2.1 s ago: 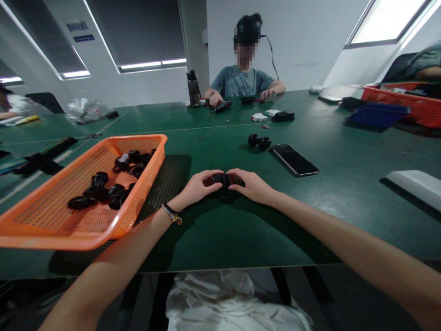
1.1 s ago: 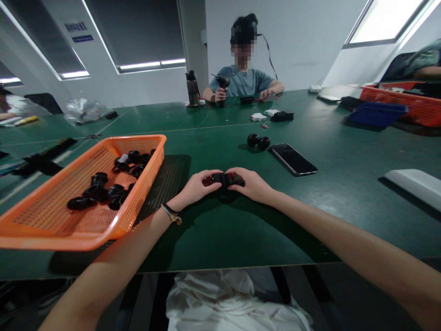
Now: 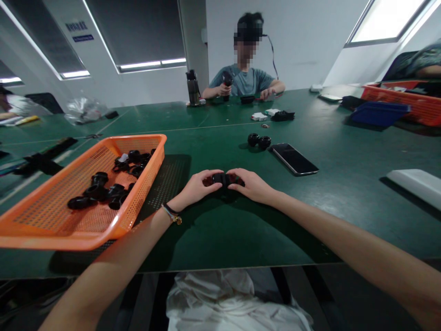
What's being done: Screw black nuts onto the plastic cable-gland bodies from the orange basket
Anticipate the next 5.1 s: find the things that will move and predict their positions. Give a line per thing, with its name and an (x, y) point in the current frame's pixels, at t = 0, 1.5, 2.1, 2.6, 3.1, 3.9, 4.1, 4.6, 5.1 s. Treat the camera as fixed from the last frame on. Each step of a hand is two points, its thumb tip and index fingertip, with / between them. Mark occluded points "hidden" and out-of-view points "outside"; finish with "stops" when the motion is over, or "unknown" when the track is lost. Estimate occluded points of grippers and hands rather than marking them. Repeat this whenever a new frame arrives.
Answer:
left hand: (220, 185)/(223, 173) (225, 188)/(224, 174) (227, 184)/(226, 181) (226, 187)/(227, 181) (227, 188)/(225, 177) (228, 182)/(230, 182) (229, 182)/(228, 182) (230, 185)/(227, 176) (225, 179)/(228, 191)

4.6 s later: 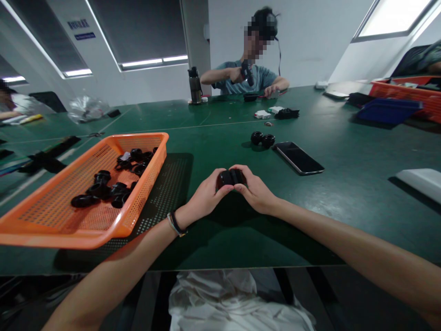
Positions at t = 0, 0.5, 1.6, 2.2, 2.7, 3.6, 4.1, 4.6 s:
left hand: (233, 184)/(230, 175) (229, 178)/(231, 190) (234, 184)/(230, 179) (228, 175)/(233, 192) (232, 178)/(231, 182) (227, 174)/(230, 183) (231, 179)/(233, 187) (233, 180)/(231, 183)
right hand: (234, 185)/(229, 171) (235, 194)/(228, 174) (235, 187)/(229, 172) (237, 197)/(230, 177) (234, 189)/(228, 173) (235, 192)/(227, 172) (235, 193)/(228, 175) (235, 188)/(228, 174)

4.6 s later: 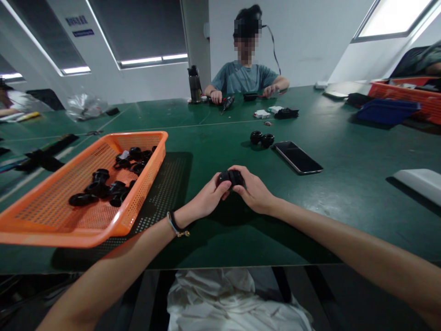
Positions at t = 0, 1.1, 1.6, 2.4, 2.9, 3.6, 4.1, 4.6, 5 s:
black cable gland with nut: (232, 178) (232, 177) (234, 182) (222, 189) (235, 173) (230, 177) (233, 176) (230, 177) (229, 177)
left hand: (232, 180)/(230, 183) (229, 175)/(230, 182) (230, 181)/(231, 187) (242, 198)/(242, 200) (228, 175)/(230, 182) (231, 179)/(229, 180) (231, 177)/(230, 183) (232, 181)/(229, 177) (233, 186)/(227, 175)
right hand: (234, 188)/(227, 173) (235, 188)/(227, 171) (235, 195)/(229, 176) (230, 195)/(222, 178) (239, 183)/(231, 166) (233, 184)/(228, 171) (238, 186)/(228, 169) (234, 184)/(227, 171) (232, 179)/(226, 174)

